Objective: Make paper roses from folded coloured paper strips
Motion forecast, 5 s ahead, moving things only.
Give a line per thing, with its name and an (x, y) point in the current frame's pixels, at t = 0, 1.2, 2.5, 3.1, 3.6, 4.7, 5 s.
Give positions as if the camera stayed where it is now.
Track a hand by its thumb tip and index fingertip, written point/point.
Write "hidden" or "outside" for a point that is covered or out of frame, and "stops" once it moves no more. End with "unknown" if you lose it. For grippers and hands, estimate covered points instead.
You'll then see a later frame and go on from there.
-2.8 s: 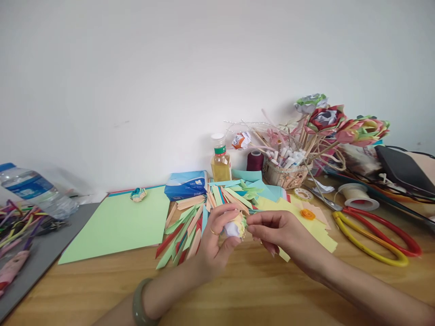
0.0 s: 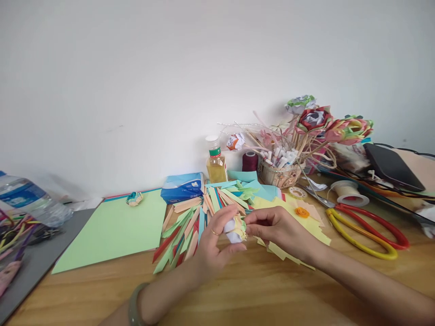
left hand: (245, 248)/(238, 212) (245, 247)/(246, 219) (247, 252)/(245, 220) (245, 247)/(243, 218) (249, 249)/(247, 220) (242, 240)/(242, 215) (243, 240)/(242, 214)

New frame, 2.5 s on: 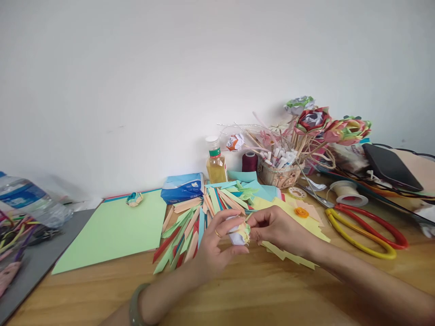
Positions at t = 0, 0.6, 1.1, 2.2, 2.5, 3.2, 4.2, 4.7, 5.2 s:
white, yellow and green paper rose: (239, 232) (237, 229) (240, 231) (236, 225) (236, 224) (230, 219) (232, 220) (234, 220) (235, 223)
left hand: (247, 252)/(245, 220) (245, 247)/(243, 218) (249, 249)/(247, 220) (242, 240)/(242, 215) (243, 240)/(242, 214) (221, 207)/(235, 207) (222, 209)/(234, 204) (229, 217)/(233, 205) (231, 220)/(232, 210)
right hand: (246, 236)/(246, 240) (243, 233)/(245, 239) (247, 235)/(250, 237) (245, 227)/(248, 234) (245, 228)/(248, 234) (252, 216)/(240, 216) (246, 224)/(241, 227) (247, 221)/(244, 228) (250, 221)/(247, 226)

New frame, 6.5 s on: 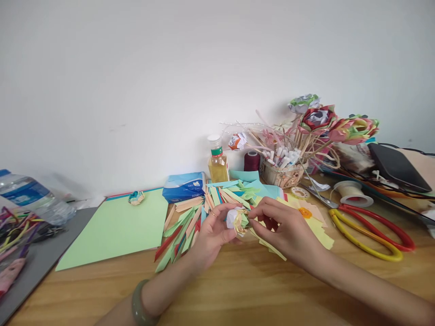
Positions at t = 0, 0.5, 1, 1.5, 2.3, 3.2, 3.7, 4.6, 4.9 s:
left hand: (237, 230)/(236, 208) (238, 224)/(241, 209) (234, 224)/(231, 204) (237, 229)/(233, 207) (236, 231)/(231, 209) (238, 235)/(233, 214) (242, 242)/(236, 217) (235, 230)/(234, 214) (237, 232)/(236, 216)
right hand: (254, 218)/(249, 224) (250, 229)/(250, 238) (244, 222)/(243, 227) (246, 223)/(244, 228) (241, 226)/(244, 230) (241, 228)/(244, 233) (242, 237)/(250, 235) (243, 228)/(247, 226) (243, 231)/(249, 227)

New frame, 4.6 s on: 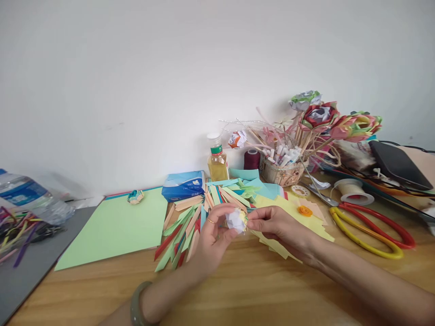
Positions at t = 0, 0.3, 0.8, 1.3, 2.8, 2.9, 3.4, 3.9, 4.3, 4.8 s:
left hand: (235, 229)/(234, 213) (237, 231)/(236, 215) (238, 231)/(235, 215) (225, 210)/(234, 209) (229, 213)/(243, 212) (228, 212)/(241, 211) (243, 238)/(236, 202) (236, 226)/(239, 210) (236, 225)/(239, 209) (234, 222)/(240, 212)
right hand: (243, 227)/(247, 225) (243, 230)/(249, 226) (242, 226)/(249, 225) (250, 211)/(247, 213) (252, 234)/(246, 234) (249, 235)/(246, 236) (249, 217)/(252, 230) (251, 222)/(246, 224) (254, 226)/(249, 228) (252, 225)/(245, 228)

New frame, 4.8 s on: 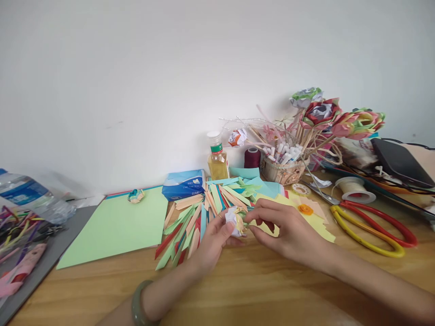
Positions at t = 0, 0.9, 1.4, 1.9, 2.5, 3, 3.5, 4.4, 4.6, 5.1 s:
left hand: (234, 221)/(240, 211) (238, 223)/(245, 216) (237, 222)/(243, 214) (240, 223)/(243, 214) (240, 223)/(243, 214) (244, 226)/(244, 215) (241, 222)/(243, 215) (237, 219)/(242, 212) stops
right hand: (253, 224)/(245, 226) (252, 229)/(250, 237) (253, 228)/(248, 238) (253, 226)/(250, 234) (247, 224)/(248, 236) (250, 229)/(252, 238) (247, 225)/(243, 233) (246, 226)/(245, 234) (246, 232)/(239, 239) (247, 225)/(249, 237)

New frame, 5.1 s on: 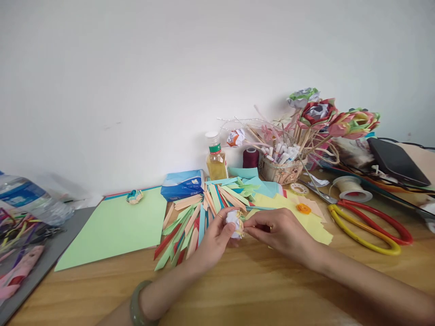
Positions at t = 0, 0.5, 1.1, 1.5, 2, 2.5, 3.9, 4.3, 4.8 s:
white, yellow and green paper rose: (235, 224) (235, 224) (236, 227) (237, 227) (236, 225) (239, 227) (240, 226) (242, 229) (242, 231)
left hand: (236, 220)/(239, 211) (233, 218)/(239, 208) (235, 220)/(239, 214) (238, 222)/(240, 214) (235, 219)/(240, 213) (241, 223)/(240, 214) (244, 225)/(242, 212) (248, 230)/(245, 214) (248, 233)/(247, 215)
right hand: (246, 225)/(247, 236) (243, 228)/(239, 239) (244, 228)/(245, 238) (245, 229)/(246, 238) (242, 229)/(242, 240) (248, 229)/(248, 236) (246, 227)/(242, 235) (247, 230)/(248, 235) (250, 232)/(250, 238)

